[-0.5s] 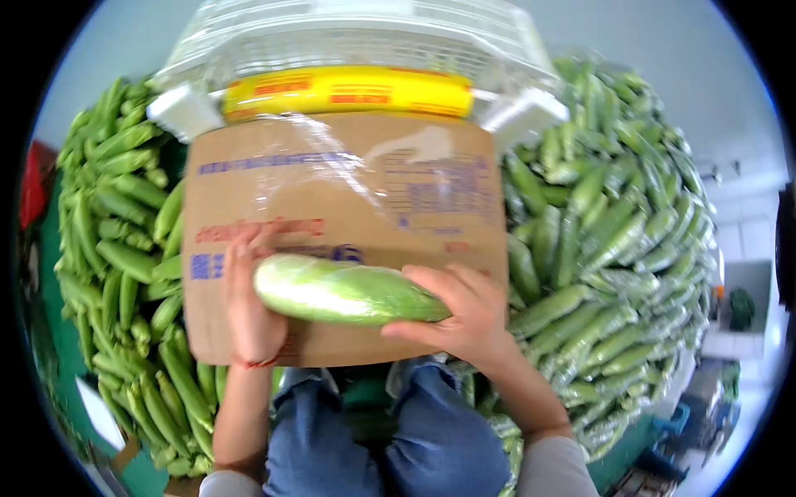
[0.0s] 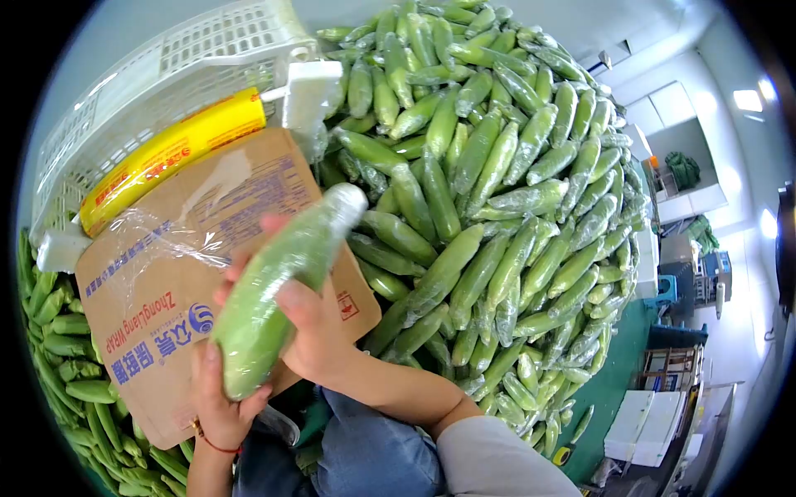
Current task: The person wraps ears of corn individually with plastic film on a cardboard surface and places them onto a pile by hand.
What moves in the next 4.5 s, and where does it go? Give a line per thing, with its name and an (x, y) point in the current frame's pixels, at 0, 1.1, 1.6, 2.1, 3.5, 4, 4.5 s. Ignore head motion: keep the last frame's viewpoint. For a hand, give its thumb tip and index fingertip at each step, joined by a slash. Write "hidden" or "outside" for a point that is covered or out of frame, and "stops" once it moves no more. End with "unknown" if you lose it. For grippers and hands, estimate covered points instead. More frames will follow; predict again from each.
green ear of corn: hidden (180, 480) (224, 464) (175, 390) (152, 347) (143, 332) (228, 357)
clear plastic film sheet: (168, 236) (174, 314) (195, 312) (192, 298) (167, 266) (171, 246) (143, 253)
left hand: (272, 393)/(216, 340) (145, 404)/(141, 404) (237, 465)/(221, 466) (220, 402)/(203, 356) (160, 296)/(148, 289) (165, 276)/(150, 228) (169, 338)/(142, 292)
right hand: (299, 260)/(293, 214) (317, 298)/(318, 300) (320, 337)/(322, 337) (319, 350)/(323, 345) (215, 346)/(187, 304) (195, 331)/(169, 294) (268, 402)/(265, 370)

